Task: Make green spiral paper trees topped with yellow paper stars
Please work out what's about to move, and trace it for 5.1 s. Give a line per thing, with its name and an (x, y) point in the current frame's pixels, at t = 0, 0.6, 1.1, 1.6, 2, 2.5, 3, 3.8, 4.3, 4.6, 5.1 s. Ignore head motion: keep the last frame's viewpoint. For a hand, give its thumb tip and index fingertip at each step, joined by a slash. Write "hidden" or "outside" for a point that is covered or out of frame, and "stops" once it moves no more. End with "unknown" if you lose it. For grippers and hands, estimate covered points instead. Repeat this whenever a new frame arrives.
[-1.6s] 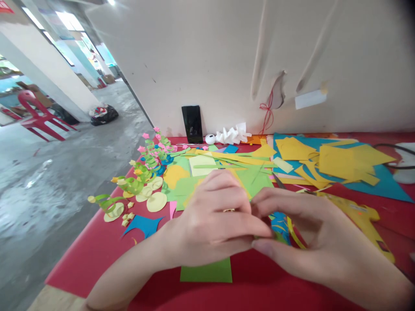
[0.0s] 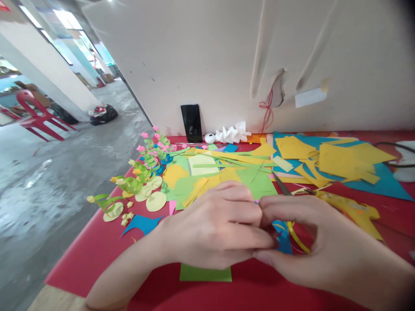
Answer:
green paper spiral strip: hidden (253, 223) (254, 222) (247, 198) (250, 194) (255, 185) (246, 175) (262, 182) (257, 189) (256, 190) (251, 182)
left hand: (274, 249)/(273, 246) (272, 223)/(258, 218) (273, 221)/(261, 218) (254, 196)/(252, 196) (259, 202)/(260, 188) (255, 199)/(251, 197) (249, 191)/(237, 187) (252, 183)/(251, 174) (261, 196)/(256, 183) (267, 203)/(260, 186) (257, 188)/(243, 183)
right hand: (261, 245)/(271, 253) (245, 240)/(247, 227) (249, 223)/(251, 219) (247, 213)/(245, 202) (252, 198)/(249, 197) (264, 178)/(255, 176) (264, 181)/(262, 173) (267, 188)/(264, 174) (263, 196)/(259, 184) (264, 197)/(256, 187) (277, 194)/(278, 198)

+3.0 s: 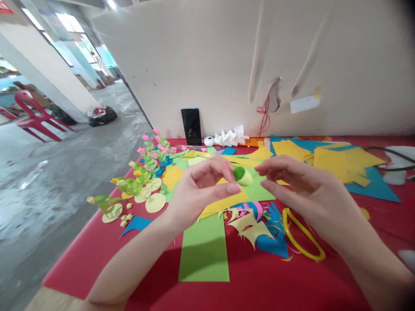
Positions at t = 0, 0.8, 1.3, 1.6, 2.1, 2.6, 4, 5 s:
green paper spiral strip: (243, 176) (257, 183) (253, 189) (252, 191) (247, 183) (250, 188) (274, 172) (242, 203)
left hand: (245, 191)/(235, 188) (248, 183)/(247, 175) (257, 195)/(252, 184) (262, 202)/(256, 187) (252, 188)/(240, 184) (259, 204)/(244, 188) (208, 153)/(213, 150) (248, 207)/(266, 201)
right hand: (259, 182)/(258, 174) (263, 188)/(259, 175) (258, 196)/(254, 184) (260, 197)/(252, 187) (271, 193)/(271, 197) (264, 197)/(263, 205) (304, 184)/(306, 186) (260, 204)/(268, 202)

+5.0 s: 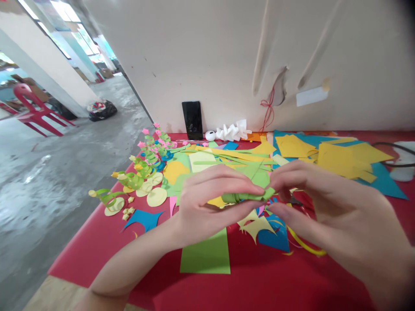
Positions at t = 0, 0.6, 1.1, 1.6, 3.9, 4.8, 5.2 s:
green paper spiral strip: (246, 197) (259, 207) (261, 211) (267, 221) hidden (274, 192) (333, 168)
left hand: (252, 201)/(272, 195) (262, 195)/(267, 188) (257, 206)/(267, 209) (255, 194)/(262, 200) (264, 184)/(266, 186) (255, 213)/(274, 226) (253, 213)/(278, 226)
right hand: (265, 199)/(274, 197) (287, 192)/(283, 187) (274, 181)/(270, 180) (257, 202)/(253, 188) unknown

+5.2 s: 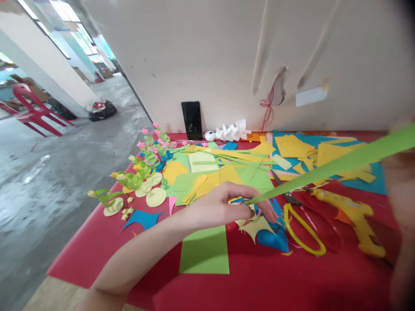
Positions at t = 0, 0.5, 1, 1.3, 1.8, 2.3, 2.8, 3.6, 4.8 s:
green paper spiral strip: (331, 168) (334, 174) (339, 180) (281, 203) (258, 204) (260, 189) (262, 193) (261, 218) (296, 158)
left hand: (252, 214)/(276, 226) (258, 221)/(279, 208) (256, 195)/(268, 186) (250, 177)/(265, 172) (258, 193)/(259, 193) (257, 189)/(255, 194) (258, 193)/(256, 198) (256, 196)/(258, 198) (258, 185)/(268, 185)

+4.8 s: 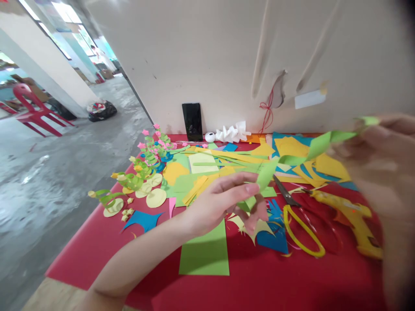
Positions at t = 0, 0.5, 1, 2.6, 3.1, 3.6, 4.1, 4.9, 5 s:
green paper spiral strip: (295, 160) (332, 164) (336, 146) (359, 163) (311, 168) (270, 172) (293, 188) (275, 206) (272, 208)
left hand: (259, 187)/(268, 187) (250, 188)/(269, 188) (241, 176)/(250, 183) (253, 180)/(255, 193) (225, 159)/(229, 158) (248, 183)/(261, 170) (255, 188)/(272, 178) (264, 200)/(274, 188) (264, 201)/(274, 189)

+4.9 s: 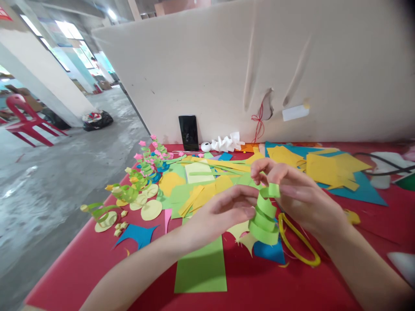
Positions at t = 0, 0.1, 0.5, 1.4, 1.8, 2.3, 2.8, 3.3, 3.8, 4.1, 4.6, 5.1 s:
green paper spiral strip: (265, 216) (263, 218) (275, 219) (246, 209) (238, 211) (234, 206) (234, 205) (242, 207) (264, 183) (286, 172) (319, 175) hidden
left hand: (256, 210)/(264, 198) (256, 211)/(265, 199) (260, 228)/(268, 204) (254, 205)/(253, 197) (246, 196)/(248, 195) (242, 189)/(242, 186) (241, 191)/(241, 187) (244, 192)/(242, 190) (249, 202)/(246, 196) (252, 204)/(251, 202) (247, 201)/(248, 203) (220, 174)/(229, 209)
right hand: (275, 185)/(276, 194) (275, 184)/(277, 194) (295, 173)/(296, 183) (251, 199)/(258, 196) (249, 215)/(261, 203) (260, 185)/(267, 180) (269, 174)/(274, 171) (252, 197)/(254, 196) (290, 152)/(295, 163) (320, 139)/(329, 148) unknown

